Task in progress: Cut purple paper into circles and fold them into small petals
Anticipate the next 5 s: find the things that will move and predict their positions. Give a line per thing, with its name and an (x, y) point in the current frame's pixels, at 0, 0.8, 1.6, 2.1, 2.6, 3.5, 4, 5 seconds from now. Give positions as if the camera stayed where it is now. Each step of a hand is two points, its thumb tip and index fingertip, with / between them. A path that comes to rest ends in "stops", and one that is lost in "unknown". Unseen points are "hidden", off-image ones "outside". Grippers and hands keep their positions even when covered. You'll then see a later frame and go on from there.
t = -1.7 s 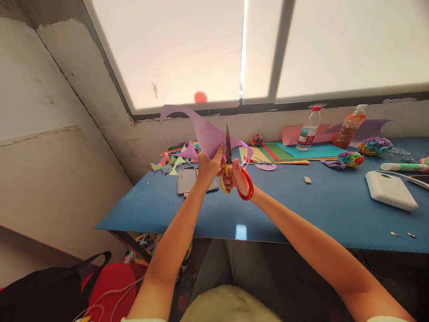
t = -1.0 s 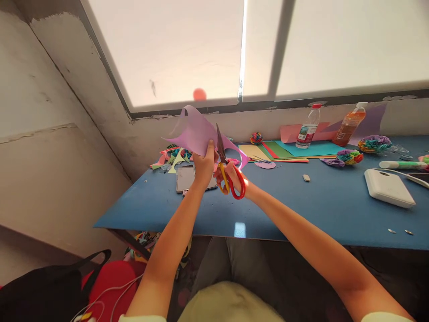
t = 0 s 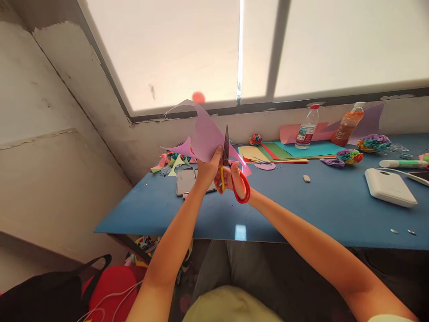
purple paper sheet: (206, 137) (197, 141) (199, 144) (201, 146) (204, 145) (203, 145) (199, 145) (208, 141)
left hand: (223, 146)/(218, 159) (212, 142)/(209, 158) unknown
right hand: (237, 160)/(217, 179) (227, 167)/(213, 185) (232, 162)/(222, 181) (228, 164)/(220, 183) (234, 162)/(216, 180) (229, 163)/(226, 183) (222, 171)/(208, 181) (236, 159)/(215, 180)

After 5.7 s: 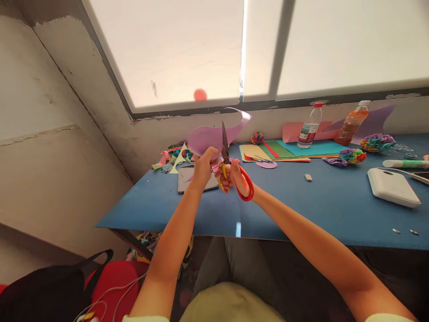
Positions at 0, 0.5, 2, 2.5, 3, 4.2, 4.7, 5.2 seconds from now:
red and yellow scissors: (229, 165) (228, 167) (231, 166) (232, 165) (230, 164) (249, 159) (250, 177) (250, 178)
purple paper sheet: (209, 140) (209, 140) (222, 144) (221, 143) (206, 167) (196, 191) (192, 197) (133, 196)
purple paper circle: hidden hidden hidden hidden (205, 140) (232, 166) (237, 176) (237, 176)
left hand: (218, 149)/(205, 158) (217, 149)/(203, 159) (226, 144)/(222, 157) (225, 145)/(220, 158) (219, 145)/(208, 155) (208, 199)/(205, 190) (172, 230)/(190, 226) (117, 174)/(125, 176)
right hand: (237, 158)/(219, 177) (231, 159)/(223, 178) (235, 157)/(223, 176) (234, 156)/(224, 176) (228, 157)/(227, 175) (236, 165)/(242, 167) (252, 178)/(251, 177) (252, 181)/(249, 180)

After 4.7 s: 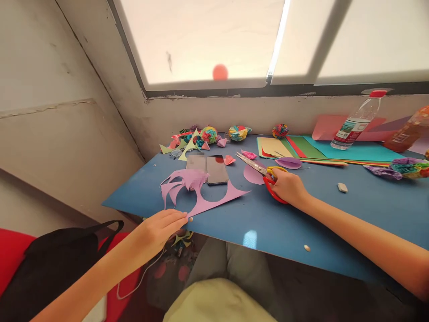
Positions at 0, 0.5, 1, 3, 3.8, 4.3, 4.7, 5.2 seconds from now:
purple paper sheet: (198, 192) (135, 182) (166, 215) stops
purple paper circle: (255, 174) (255, 174) (255, 174) (230, 151) (230, 150) (229, 150) (227, 151) (231, 145)
left hand: (173, 225)/(193, 223) (121, 155)/(129, 158) (207, 168)/(213, 171) (246, 155)/(238, 166) (248, 157)/(235, 169) (247, 156)/(231, 171) (243, 158)/(232, 172) (241, 155)/(230, 171)
right hand: (270, 178)/(268, 176) (269, 181)/(265, 179) (263, 182)/(271, 186) unknown

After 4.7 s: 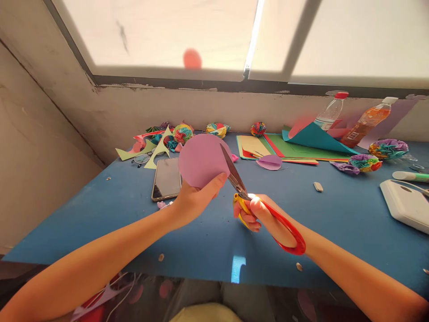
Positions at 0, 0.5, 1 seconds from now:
purple paper circle: (204, 161) (210, 154) (214, 156)
right hand: (249, 199)/(239, 219) (262, 202)/(240, 221) (272, 204)/(232, 218)

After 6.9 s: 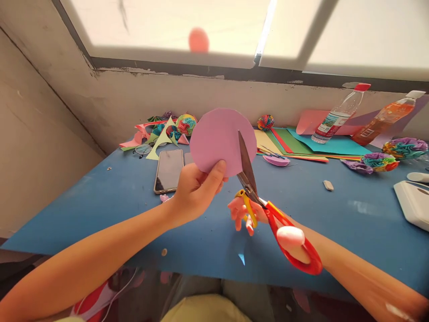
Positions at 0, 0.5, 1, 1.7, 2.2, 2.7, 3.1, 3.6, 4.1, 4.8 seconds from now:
red and yellow scissors: (259, 203) (260, 201) (257, 188) (254, 176) (256, 174) (293, 165) (284, 172) (266, 181) (269, 181) (264, 181)
purple paper circle: (223, 143) (222, 145) (203, 134) (254, 133) (240, 138) (236, 143) (237, 123) (250, 129) (256, 130) (248, 125)
left hand: (231, 162)/(214, 188) (230, 164)/(214, 189) (202, 148)/(194, 165) (255, 149)/(246, 141) (241, 152)/(235, 139) (229, 141)/(225, 149) (241, 142)/(235, 138) (252, 145)/(244, 146) (258, 149)/(249, 152) (244, 138)/(238, 148)
right hand: (257, 221)/(232, 215) (245, 212)/(235, 216) unknown

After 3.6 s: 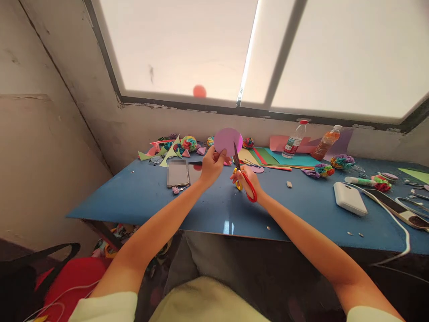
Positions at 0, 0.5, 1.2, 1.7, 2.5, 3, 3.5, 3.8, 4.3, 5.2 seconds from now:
purple paper circle: (228, 142) (231, 143) (227, 141) (216, 139) (227, 147) (228, 147) (228, 146) (228, 146) (236, 152) (234, 152)
left hand: (229, 150)/(226, 151) (232, 152)/(229, 155) (225, 147)/(223, 152) (211, 144)/(210, 148) (221, 149)/(217, 155) (225, 152)/(220, 160) unknown
right hand: (236, 170)/(237, 175) (236, 169)/(238, 182) (236, 172)/(231, 184) (233, 176)/(229, 184) unknown

